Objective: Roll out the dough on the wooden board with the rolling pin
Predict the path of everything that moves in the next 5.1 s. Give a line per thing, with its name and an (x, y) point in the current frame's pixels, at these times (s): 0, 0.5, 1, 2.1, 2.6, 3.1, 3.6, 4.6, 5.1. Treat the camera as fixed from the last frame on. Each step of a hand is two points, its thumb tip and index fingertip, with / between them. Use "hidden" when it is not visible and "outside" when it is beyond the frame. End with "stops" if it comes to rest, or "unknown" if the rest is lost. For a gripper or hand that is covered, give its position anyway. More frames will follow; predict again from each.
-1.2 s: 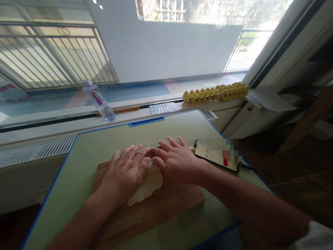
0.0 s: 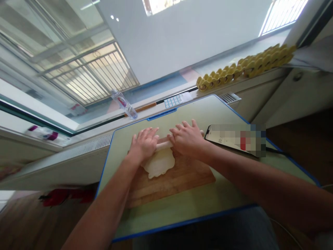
wooden rolling pin: (164, 145) (167, 146) (163, 141) (163, 141) (167, 147) (159, 139) (160, 144) (158, 153) (165, 147)
left hand: (157, 137)/(157, 129) (160, 148)/(158, 139) (154, 134)/(153, 129) (155, 137)/(155, 132) (170, 159)/(160, 144) (147, 134)/(147, 131) (148, 127)/(148, 125) (154, 140)/(156, 133) (160, 128)/(160, 124)
right hand: (168, 135)/(171, 134) (165, 140)/(169, 140) (166, 135)/(170, 133) (166, 134)/(170, 133) (167, 132)/(170, 131) (166, 133)/(169, 129) (162, 145)/(169, 140) (157, 158)/(157, 144) (166, 140)/(167, 135)

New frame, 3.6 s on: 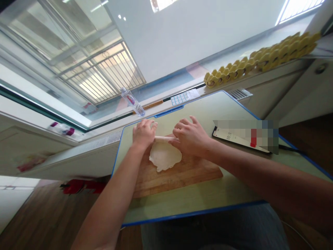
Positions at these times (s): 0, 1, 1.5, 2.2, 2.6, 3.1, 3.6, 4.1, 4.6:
wooden rolling pin: (168, 140) (165, 149) (172, 143) (168, 144) (170, 144) (171, 151) (167, 145) (178, 134) (179, 134)
left hand: (156, 124)/(155, 122) (161, 136)/(163, 129) (167, 125)/(167, 121) (160, 143)/(160, 135) (161, 135)/(160, 129) (171, 170)/(165, 151) (154, 135)/(153, 130) (159, 149)/(158, 142) (164, 150)/(162, 146)
right hand: (169, 140)/(176, 136) (165, 152)/(164, 139) (174, 136)/(174, 131) (169, 140)/(172, 132) (172, 135)/(174, 130) (169, 139)/(174, 136) (168, 148)/(169, 141) (175, 135)/(179, 134) (176, 135)/(178, 134)

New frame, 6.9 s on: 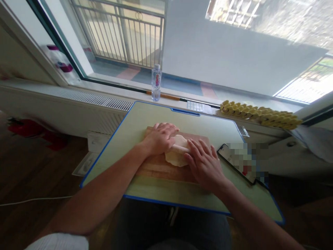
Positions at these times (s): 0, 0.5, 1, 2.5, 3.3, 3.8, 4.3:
wooden rolling pin: (181, 149) (179, 142) (178, 139) (178, 140) (177, 143) (177, 151) (179, 141)
left hand: (172, 137)/(178, 130) (170, 133)/(174, 130) (168, 131)/(173, 128) (170, 130)/(170, 130) (165, 128)/(166, 126) (168, 130)/(168, 127) (169, 134)/(170, 130)
right hand: (187, 152)/(187, 140) (186, 139)/(188, 133) (186, 133)/(188, 126) (181, 132)/(182, 126) (174, 132)/(175, 123) (179, 143)/(180, 133) (178, 135)/(178, 128)

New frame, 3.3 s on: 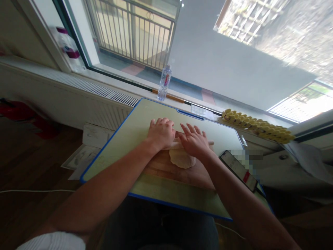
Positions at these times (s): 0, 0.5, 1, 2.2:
wooden rolling pin: (182, 144) (182, 152) (184, 143) (188, 147)
left hand: (172, 128)/(173, 126) (176, 131)/(175, 128) (177, 135)/(177, 130) (186, 136)/(186, 132)
right hand: (181, 133)/(182, 124) (186, 144)/(187, 135) (186, 136)/(185, 130) (200, 143)/(195, 138)

